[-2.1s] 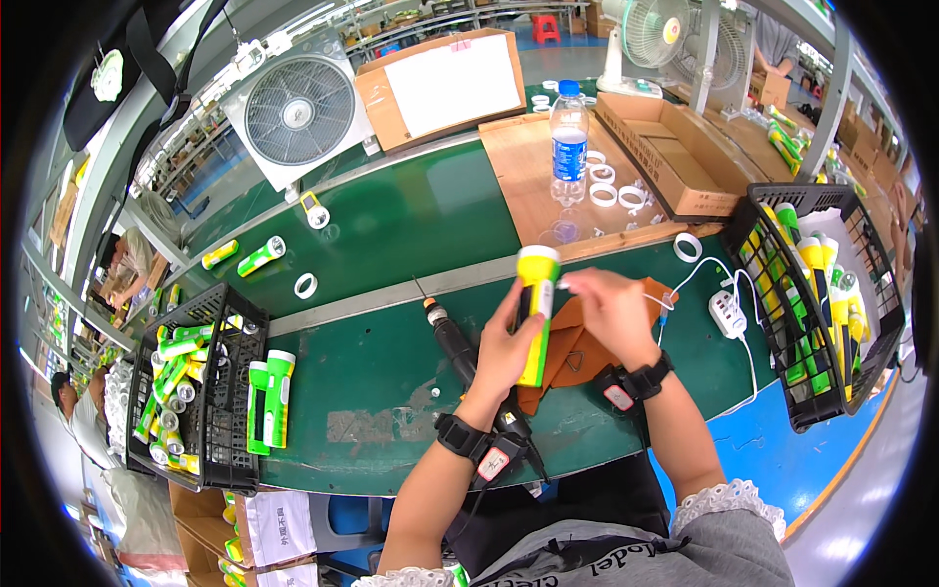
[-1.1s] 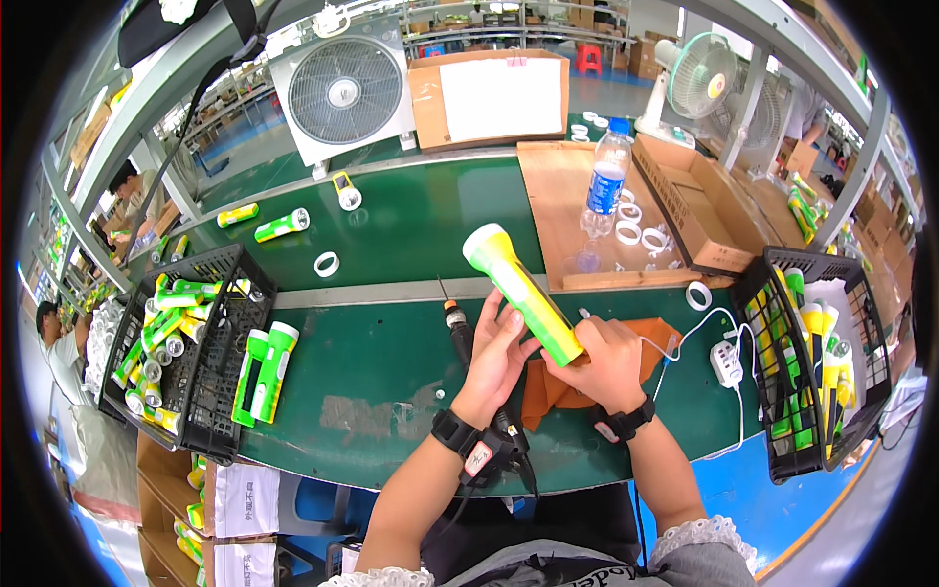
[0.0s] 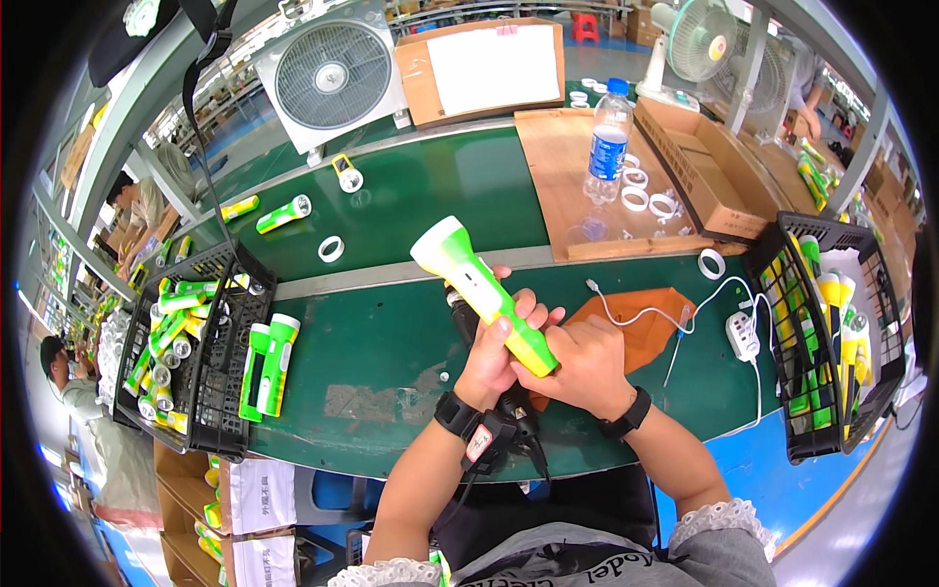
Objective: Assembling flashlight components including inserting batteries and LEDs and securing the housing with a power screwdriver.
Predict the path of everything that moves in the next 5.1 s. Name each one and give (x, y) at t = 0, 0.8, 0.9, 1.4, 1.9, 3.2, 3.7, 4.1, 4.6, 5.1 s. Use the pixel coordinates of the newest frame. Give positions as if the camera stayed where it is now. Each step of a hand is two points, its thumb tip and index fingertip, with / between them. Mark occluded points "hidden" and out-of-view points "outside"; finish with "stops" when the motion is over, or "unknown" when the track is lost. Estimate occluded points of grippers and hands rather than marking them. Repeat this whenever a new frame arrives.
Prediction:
green and yellow flashlight: (484, 295) (493, 300) (475, 299) (424, 391) (425, 383) stops
black power screwdriver: (478, 349) (478, 349) (478, 349) (498, 377) (540, 314) (474, 286) (433, 296) (392, 265) (400, 261) (396, 269)
white charging cable: (654, 311) (697, 321) (689, 319) (658, 318) stops
left hand: (505, 322)/(507, 269) (472, 278)/(505, 272) (445, 272)/(482, 262) (436, 403)/(407, 366) stops
right hand: (520, 359)/(555, 354) (624, 315)/(624, 319) (622, 326)/(624, 325) (500, 364)/(466, 382) (518, 325)/(515, 239) (422, 316)/(431, 225) (380, 357)/(369, 278) (350, 338)/(345, 256) (355, 323)/(361, 258) (355, 339)/(344, 267)

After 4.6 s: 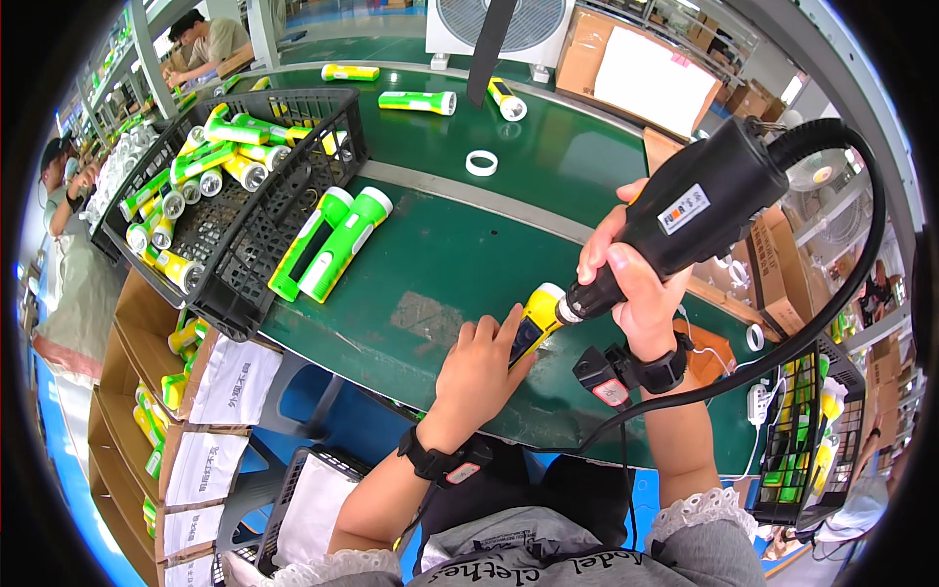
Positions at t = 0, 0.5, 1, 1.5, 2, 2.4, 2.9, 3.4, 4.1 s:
green and yellow flashlight: (527, 332) (527, 332) (526, 330) (526, 330) (527, 324) (461, 354) (508, 357) (666, 358) (853, 476)
black power screwdriver: (678, 217) (679, 223) (696, 248) (697, 253) (788, 266) (593, 373) (575, 354) (616, 317) (616, 317)
left hand: (530, 358)/(514, 308) (530, 359)/(516, 307) (529, 358)/(514, 306) (528, 358)/(516, 306) (517, 359)/(509, 301) (462, 389)/(480, 312) (483, 414)/(522, 317) (637, 388)/(632, 339) (555, 230)/(559, 235)
right hand: (609, 245)/(619, 188) (591, 260)/(612, 187) (635, 264)/(645, 201) (621, 267)/(648, 211) (793, 266)/(776, 148) (601, 352)/(558, 329) (587, 327)/(540, 315) (685, 384)/(635, 364) (832, 481)/(847, 488)

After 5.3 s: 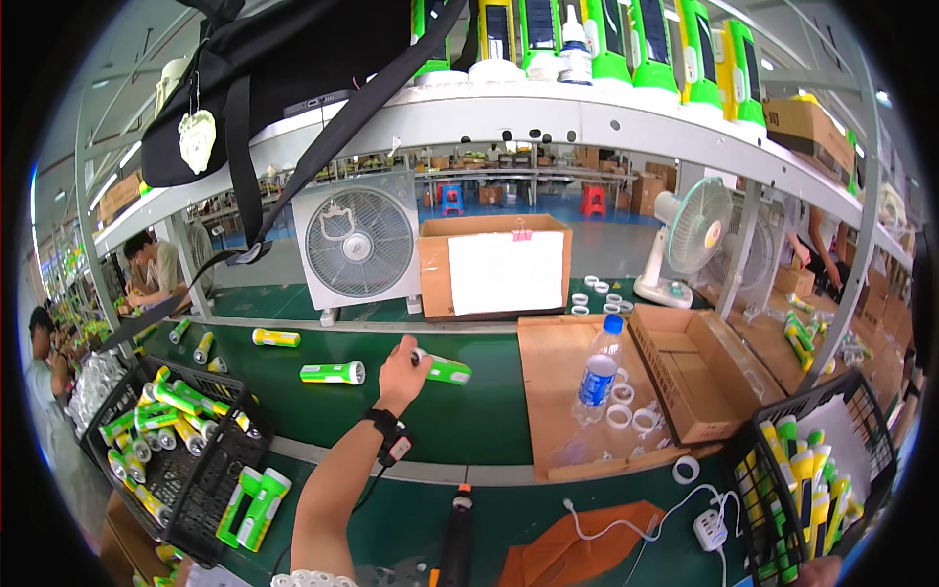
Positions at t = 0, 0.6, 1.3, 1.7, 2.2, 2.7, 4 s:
green and yellow flashlight: (439, 368) (523, 488) (521, 511) (507, 513) (527, 513) (526, 514) (555, 543)
white charging cable: (628, 524) (628, 524) (628, 524) (628, 524) (651, 536) (652, 537) (649, 563)
left hand: (441, 353)/(430, 338) (515, 470)/(531, 467) (522, 481)/(529, 483) (498, 478)/(519, 478) (532, 493)/(539, 486) (534, 493)/(540, 490) (573, 533)/(570, 515)
right hand: outside/(777, 584) (529, 542)/(552, 498) (527, 567)/(527, 567) (528, 576)/(533, 511) (580, 504)/(589, 488) (586, 509)/(577, 493) (582, 507)/(594, 485)

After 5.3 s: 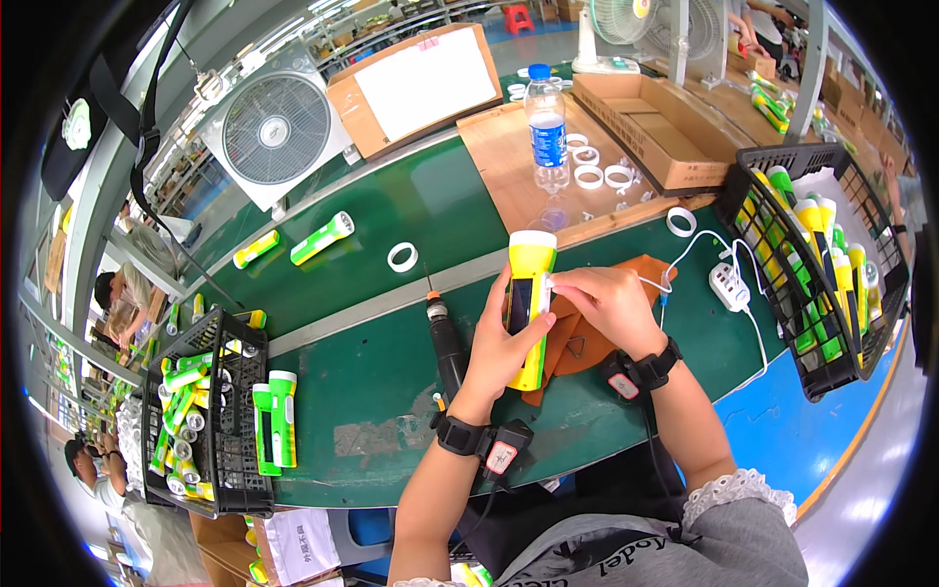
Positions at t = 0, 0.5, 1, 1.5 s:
green and yellow flashlight: (528, 310) (489, 294) (375, 353) (407, 411)
black power screwdriver: (449, 362) (449, 362) (463, 392) (497, 351)
white charging cable: (654, 285) (688, 274) (587, 376) (587, 376)
left hand: (556, 319)/(517, 269) (475, 282)/(485, 261) (396, 364)/(350, 319) (419, 430)/(396, 392)
right hand: (560, 294)/(559, 283) (604, 251)/(601, 244) (489, 395)/(447, 410) (471, 354)/(472, 282)

